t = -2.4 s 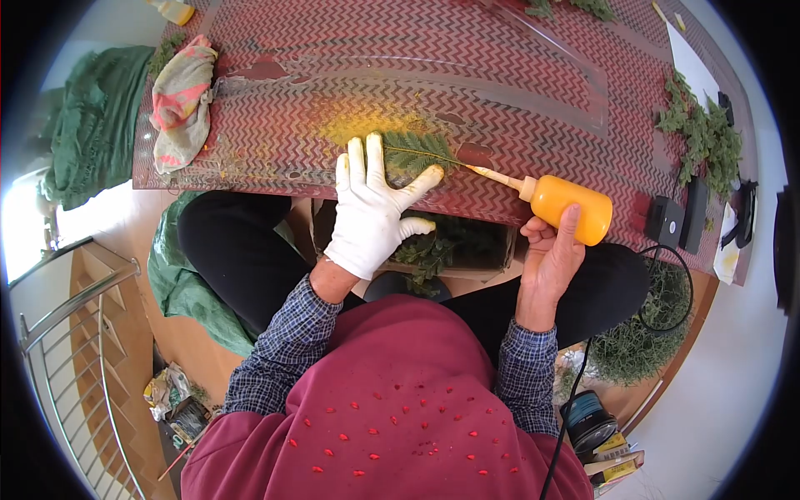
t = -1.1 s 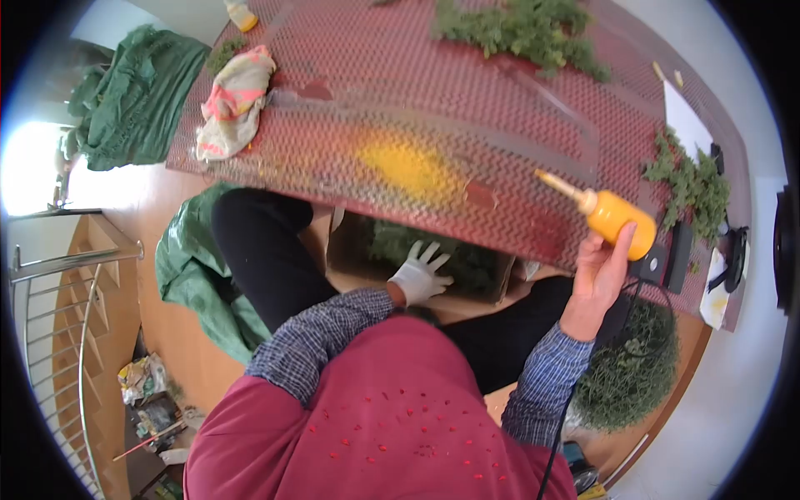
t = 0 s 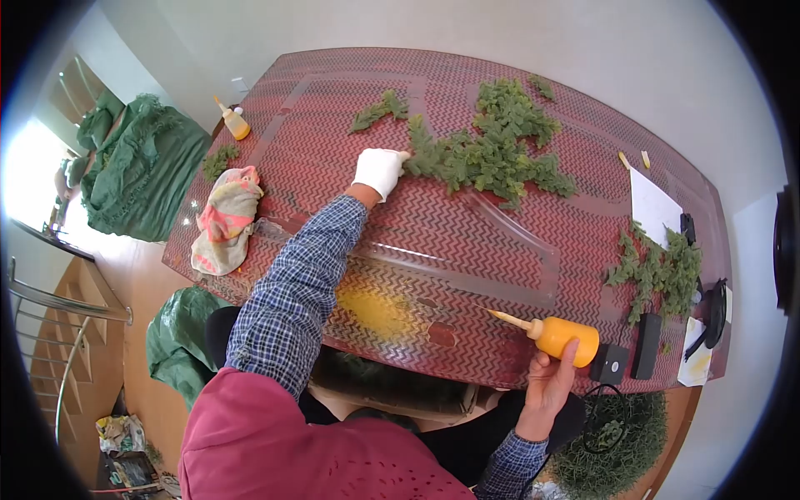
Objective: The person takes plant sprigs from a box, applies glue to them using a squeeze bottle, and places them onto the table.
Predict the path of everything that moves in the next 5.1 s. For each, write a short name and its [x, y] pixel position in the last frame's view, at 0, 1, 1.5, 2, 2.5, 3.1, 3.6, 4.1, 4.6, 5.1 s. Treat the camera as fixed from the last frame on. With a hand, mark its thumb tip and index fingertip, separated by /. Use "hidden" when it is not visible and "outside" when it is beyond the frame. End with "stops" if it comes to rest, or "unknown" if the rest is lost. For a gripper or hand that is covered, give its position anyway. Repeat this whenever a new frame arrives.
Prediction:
large orange squeeze bottle: [565, 340] [552, 347] [540, 347] [516, 357] [504, 355] [472, 360] [510, 337] stops
green plant sprig: [425, 162] [367, 308] [368, 311] [364, 324] [361, 325] [369, 323] [377, 322] [372, 343] [363, 360] [370, 356]
left hand: [400, 171]/[408, 154] [390, 339]/[425, 339] [358, 327]/[367, 308] [361, 342]/[359, 309] [337, 328]/[335, 307] [372, 360]/[373, 323] [349, 323]/[347, 308] [334, 367]/[349, 364] [307, 374]/[342, 366] [326, 358]/[339, 349]
right hand: [579, 342]/[568, 330] [567, 348]/[556, 334] [557, 348]/[546, 334] [534, 361]/[523, 344] [521, 355]/[508, 341] [488, 360]/[476, 347] [531, 340]/[483, 328] [445, 360]/[431, 335] [397, 360]/[399, 350] [401, 359]/[402, 355]

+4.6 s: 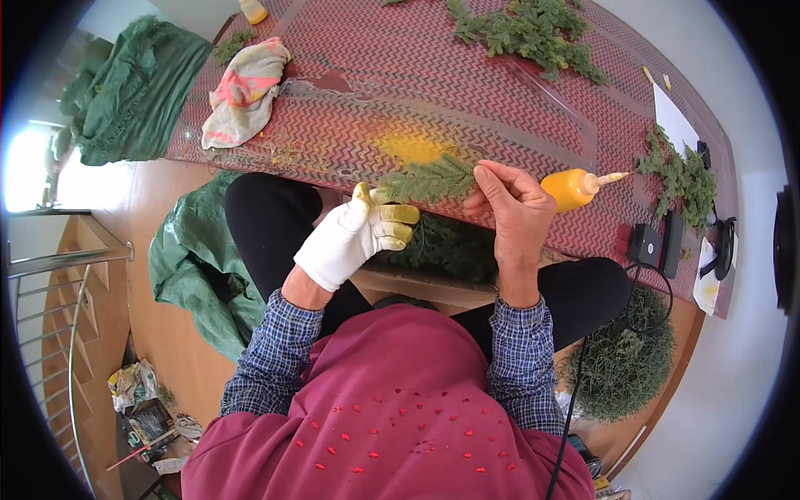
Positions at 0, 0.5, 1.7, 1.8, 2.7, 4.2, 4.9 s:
green plant sprig: [432, 181] [433, 187] [429, 178] [423, 171] stops
left hand: [370, 194]/[405, 192] [382, 189]/[393, 184] [389, 160]/[387, 171] [392, 157]/[383, 159] [397, 156]/[383, 149] [440, 219]/[442, 171] [441, 217]/[444, 173]
right hand: [481, 170]/[479, 162] [479, 175]/[476, 177] [463, 172]/[467, 184] [454, 171]/[465, 180] [447, 164]/[415, 155] [456, 173]/[470, 162] [589, 192]/[559, 164]

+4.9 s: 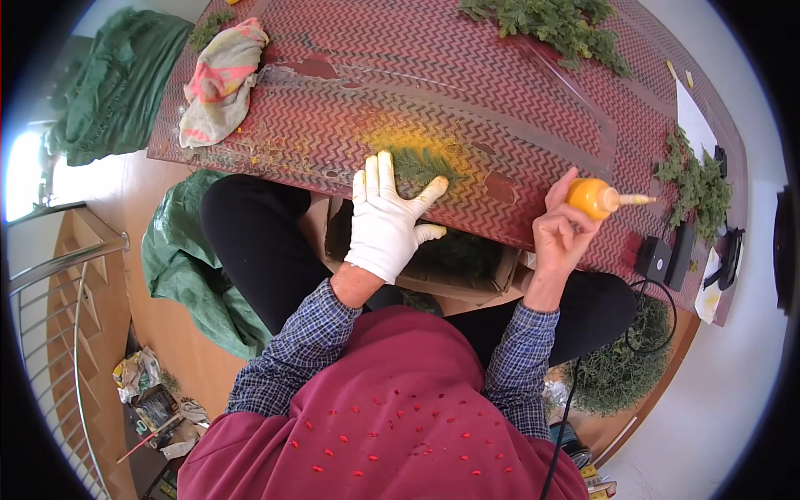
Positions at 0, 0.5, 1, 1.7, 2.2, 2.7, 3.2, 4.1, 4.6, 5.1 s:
large orange squeeze bottle: [591, 199] [530, 213] [511, 196] [530, 208] [515, 195] [538, 213] [547, 217] [555, 221] [559, 224] [563, 228]
right hand: [606, 210]/[576, 173] [529, 211]/[521, 193] [504, 190]/[504, 178] [521, 202]/[522, 190] [508, 191]/[508, 178] [531, 207]/[532, 196] [543, 211]/[540, 199] unknown

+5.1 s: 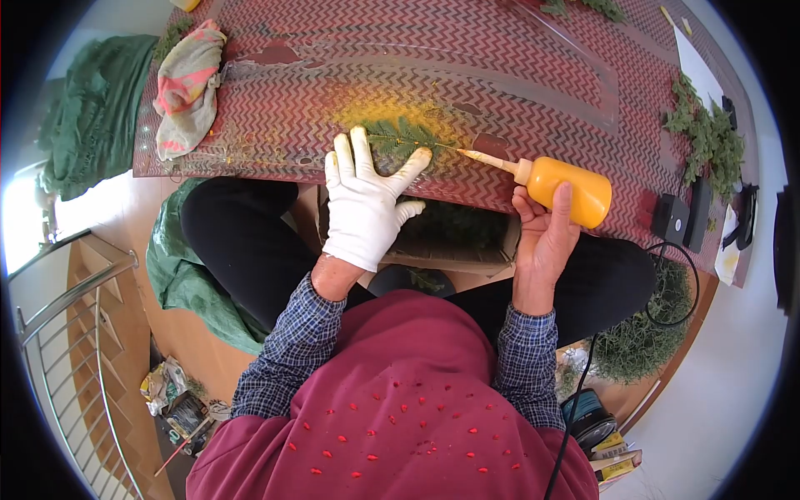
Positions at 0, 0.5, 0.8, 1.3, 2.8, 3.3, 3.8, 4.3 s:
large orange squeeze bottle: [568, 191] [597, 171] [603, 183] [601, 182] [601, 182] [601, 182] [601, 182] [589, 180]
right hand: [569, 185]/[558, 171] [615, 175]/[578, 147] [598, 192]/[554, 160] [432, 144]/[433, 130] [434, 168]/[432, 157] [437, 177]/[432, 160] [623, 214]/[568, 166] [617, 195]/[588, 157]

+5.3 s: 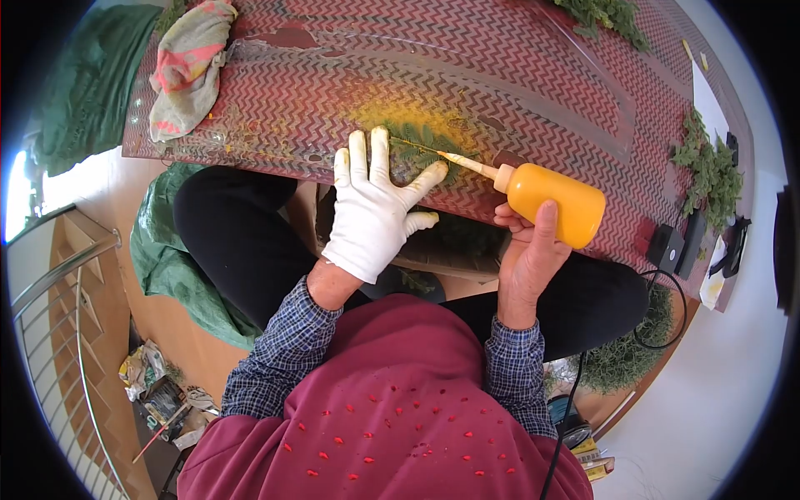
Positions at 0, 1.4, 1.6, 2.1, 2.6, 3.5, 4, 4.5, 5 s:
large orange squeeze bottle: [555, 204] [584, 210] [590, 215] [591, 211] [667, 223] [681, 223] [677, 225] [661, 211] [648, 206]
green plant sprig: hidden hidden hidden hidden hidden outside [391, 20] [436, 114] [436, 114]
right hand: [550, 201]/[544, 183] [589, 209]/[575, 193] [594, 211]/[581, 194] [597, 210]/[584, 194] [683, 232]/[660, 198] [697, 236]/[681, 204] [694, 239]/[678, 208] [683, 222]/[660, 191] [669, 216]/[645, 186]

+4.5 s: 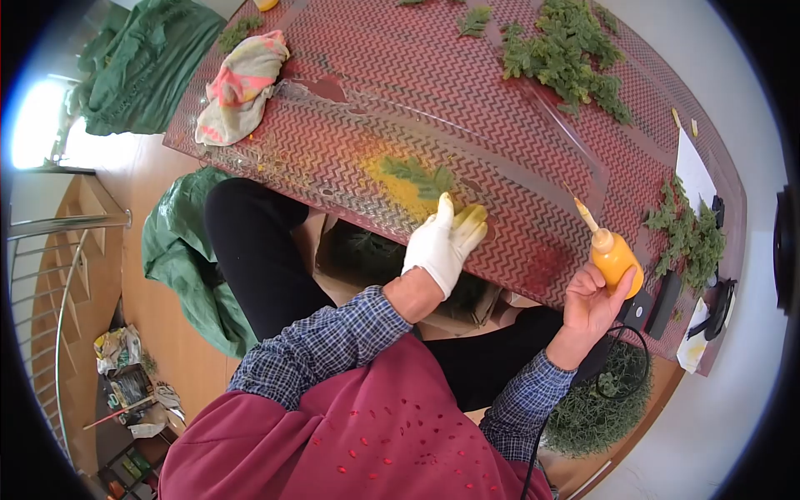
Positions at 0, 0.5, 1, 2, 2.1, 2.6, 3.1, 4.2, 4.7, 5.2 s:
large orange squeeze bottle: [615, 262] [599, 256] [528, 216] [530, 223] [532, 227] [542, 243] [530, 220] [534, 233] [538, 240] [590, 261]
left hand: [445, 200]/[462, 203] [431, 218]/[435, 173] [441, 223]/[446, 178] [435, 237]/[449, 186] [435, 236]/[449, 187] [437, 237]/[448, 189] [437, 236]/[447, 189] [437, 234]/[449, 188] [436, 235]/[449, 187] [408, 180]/[419, 138]
right hand: [636, 270]/[615, 245] [618, 264]/[598, 239] [538, 216]/[527, 206] [536, 219]/[524, 215] [537, 224]/[525, 219] [548, 241]/[536, 232] [537, 219]/[524, 212] [539, 231]/[528, 222] [543, 238]/[532, 228] [600, 261]/[587, 248]

